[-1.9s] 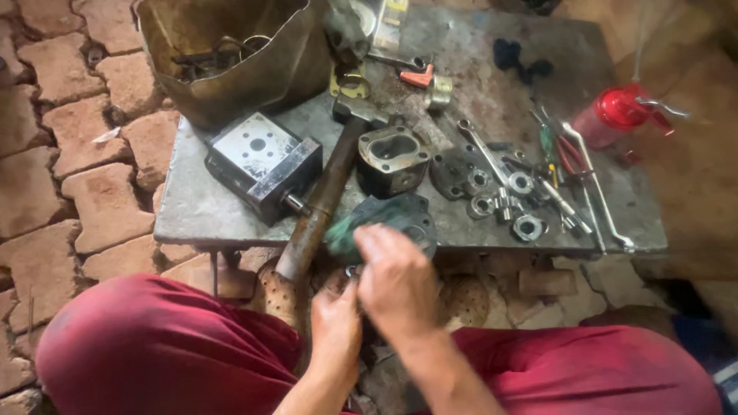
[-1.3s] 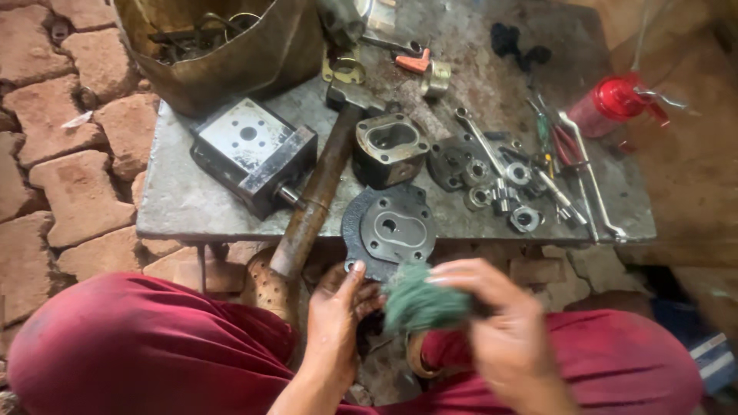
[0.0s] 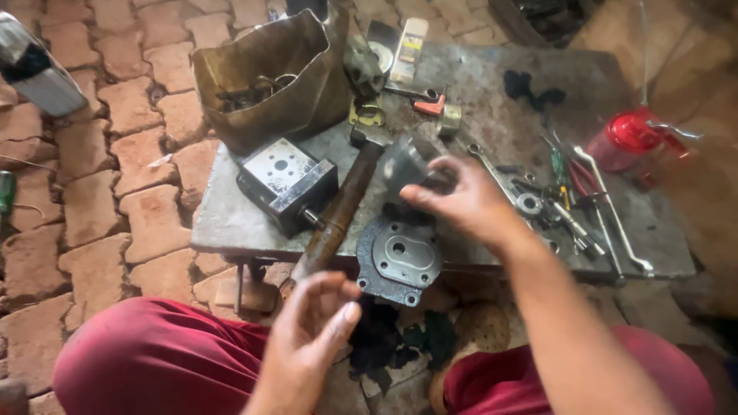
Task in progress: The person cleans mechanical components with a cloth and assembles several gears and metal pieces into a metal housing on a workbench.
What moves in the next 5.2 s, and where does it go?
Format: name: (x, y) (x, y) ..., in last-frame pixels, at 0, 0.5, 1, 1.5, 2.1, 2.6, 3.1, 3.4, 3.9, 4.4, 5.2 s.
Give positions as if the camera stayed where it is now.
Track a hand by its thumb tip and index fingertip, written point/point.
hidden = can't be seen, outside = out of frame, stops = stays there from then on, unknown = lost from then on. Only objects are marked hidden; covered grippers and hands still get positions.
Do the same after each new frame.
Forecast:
metal pump housing with oval bore: (413, 168) (471, 226) (421, 228) (388, 216) (400, 229) (391, 262) (398, 218) (391, 231) (390, 235) (392, 237) (389, 243)
left hand: (354, 308)/(344, 276) (443, 320)/(387, 167) (418, 291)/(362, 174) (393, 266)/(349, 172) (399, 308)/(342, 182) (403, 322)/(366, 192) (381, 240)/(374, 196) (384, 266)/(365, 207) (385, 277)/(367, 205) (377, 280)/(359, 205) (356, 265)/(351, 210)
right hand: (412, 197)/(428, 182) (558, 231)/(468, 225) (487, 248)/(442, 243) (424, 264)/(429, 218) (446, 234)/(415, 236) (443, 252)/(411, 257) (413, 266)/(427, 219) (422, 272)/(419, 243) (396, 302)/(412, 226) (394, 292)/(414, 211) (393, 288)/(400, 212)

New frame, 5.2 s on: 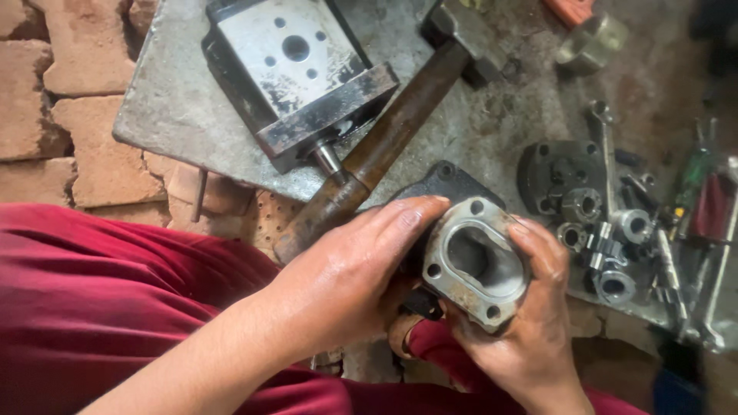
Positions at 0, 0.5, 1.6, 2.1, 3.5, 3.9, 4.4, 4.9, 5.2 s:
metal pump housing with oval bore: (475, 264) (490, 268) (501, 271) (546, 289) (695, 303) (415, 136) (323, 58) stops
blue-grey flanged cover plate: (436, 213) (465, 220) (459, 223) (446, 244) (478, 275) stops
left hand: (417, 282)/(443, 205) (435, 290)/(469, 217) (429, 291)/(461, 198) (432, 297)/(462, 196) (463, 293)/(480, 199) (176, 86)/outside (142, 88)/outside (400, 241)/(372, 177) (453, 255)/(443, 188)
right hand: (445, 304)/(515, 226) (455, 307)/(537, 235) (459, 312)/(550, 251) (482, 325)/(595, 276) (632, 336)/outside (350, 197)/(486, 96) (328, 178)/outside (581, 234)/(628, 198) (574, 224)/(612, 192)

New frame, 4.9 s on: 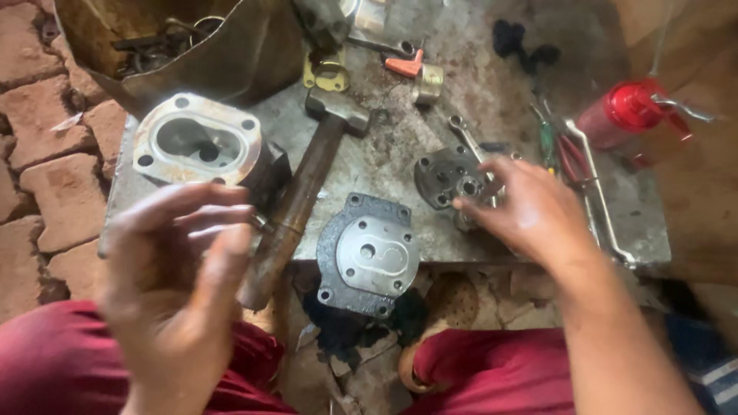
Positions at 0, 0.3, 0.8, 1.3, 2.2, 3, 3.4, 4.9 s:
round metal bushing: (468, 187) (467, 187) (398, 270) (368, 268) (353, 265) (342, 259) (343, 259) (321, 258)
round metal bushing: (466, 218) (466, 218) (466, 218) (466, 218) (469, 209) (394, 233) (392, 235) (370, 237)
left hand: (237, 227)/(205, 198) (303, 234)/(284, 198) (366, 281)/(382, 244) (346, 266)/(362, 252) (349, 260)/(357, 236) (350, 260)/(346, 237) (351, 260)/(346, 238) (318, 244)/(332, 235)
right hand: (464, 205)/(488, 167) (454, 200)/(468, 167) (405, 302)/(401, 242) (454, 240)/(467, 202) (451, 226)/(476, 196) (417, 233)/(394, 208) (408, 241)/(405, 214) (397, 240)/(393, 235)

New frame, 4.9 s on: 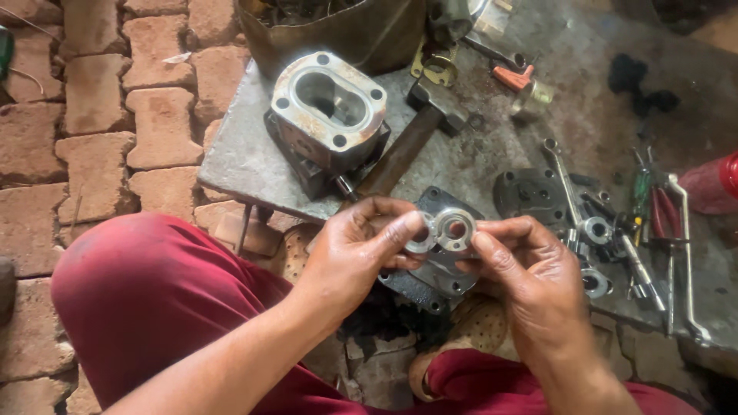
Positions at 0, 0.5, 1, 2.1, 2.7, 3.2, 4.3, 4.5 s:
round metal bushing: (419, 232) (426, 226) (473, 237) (498, 246) (489, 236) (494, 241) (451, 239) (459, 241)
round metal bushing: (454, 229) (462, 229) (501, 231) (496, 266) (502, 257) (503, 262) (487, 257) (489, 258)
left hand: (412, 219)/(418, 217) (410, 210)/(425, 206) (426, 270)/(435, 242) (429, 273)/(448, 263) (421, 264)/(435, 248) (424, 270)/(438, 253) (416, 272)/(432, 262) (417, 275)/(433, 265)
right hand: (484, 238)/(480, 233) (488, 241)/(486, 226) (531, 237)/(503, 206) (515, 247)/(482, 271) (505, 283)/(490, 256) (479, 304)/(493, 253) stops

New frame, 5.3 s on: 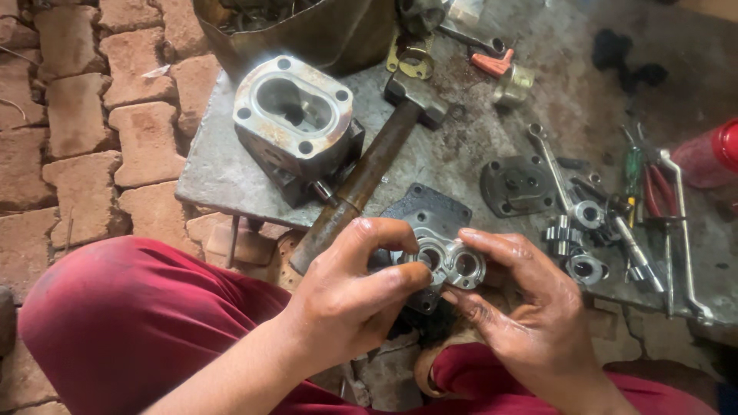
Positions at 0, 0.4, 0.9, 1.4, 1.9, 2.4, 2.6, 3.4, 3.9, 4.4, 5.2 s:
green cleaning cloth: (434, 325) (434, 325) (434, 325) (434, 325) (434, 325) (434, 325) (434, 325) (434, 325) (420, 314) (500, 275) (473, 239)
blue-grey flanged cover plate: (424, 233) (424, 233) (424, 233) (424, 233) (434, 252) (441, 267) (424, 265) (406, 247) (406, 247) (422, 247) (417, 243)
round metal bushing: (428, 257) (435, 269) (431, 268) (423, 260) (424, 257) (424, 256) (424, 256) (424, 256) (424, 256) (420, 255) (412, 257)
round metal bushing: (465, 265) (469, 278) (459, 273) (454, 262) (453, 255) stops
left hand: (404, 286)/(424, 271) (413, 295)/(433, 282) (409, 300)/(434, 280) (403, 285)/(431, 271) (416, 298)/(430, 255) (425, 302)/(431, 238) (398, 303)/(401, 237) (298, 248)/(274, 194) (364, 265)/(351, 211) (420, 280)/(412, 233) (432, 280)/(428, 226)
right hand: (456, 299)/(464, 240) (459, 311)/(487, 261) (457, 297)/(468, 252) (445, 285)/(458, 246) (446, 286)/(459, 237) (484, 286)/(507, 237) outside (400, 381)/(398, 360) (427, 321)/(438, 307) (522, 308)/(526, 269) (483, 231)/(473, 227)

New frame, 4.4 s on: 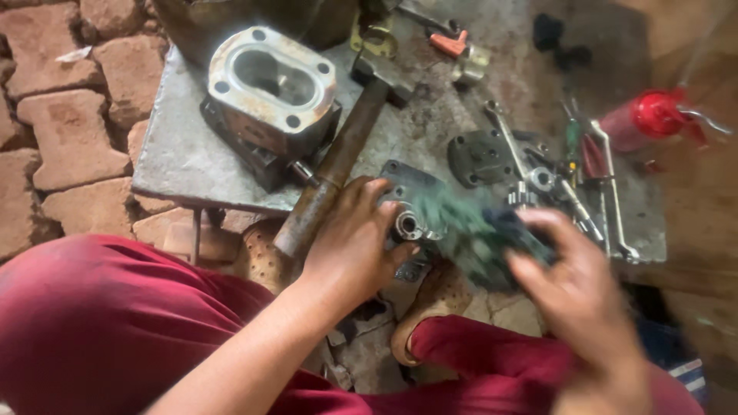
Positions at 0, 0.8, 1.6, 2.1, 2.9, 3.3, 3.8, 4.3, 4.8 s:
green cleaning cloth: (479, 236) (449, 208) (420, 201) (428, 202) (432, 199) (431, 201) (431, 245) (435, 240) (439, 223)
blue-grey flanged cover plate: (409, 217) (404, 214) (403, 242) (407, 229) (409, 219) (407, 219) (409, 221) stops
left hand: (410, 250)/(398, 205) (420, 248)/(413, 197) (419, 248)/(420, 192) (420, 244)/(413, 203) (419, 244)/(417, 201) stops
right hand: (504, 261)/(502, 227) (462, 197)/(448, 197) (426, 224)/(440, 197) (441, 223)/(431, 198) (438, 225)/(436, 211) (436, 220)/(433, 205) (436, 237)/(436, 226) (428, 243)/(431, 235) (441, 240)/(435, 226)

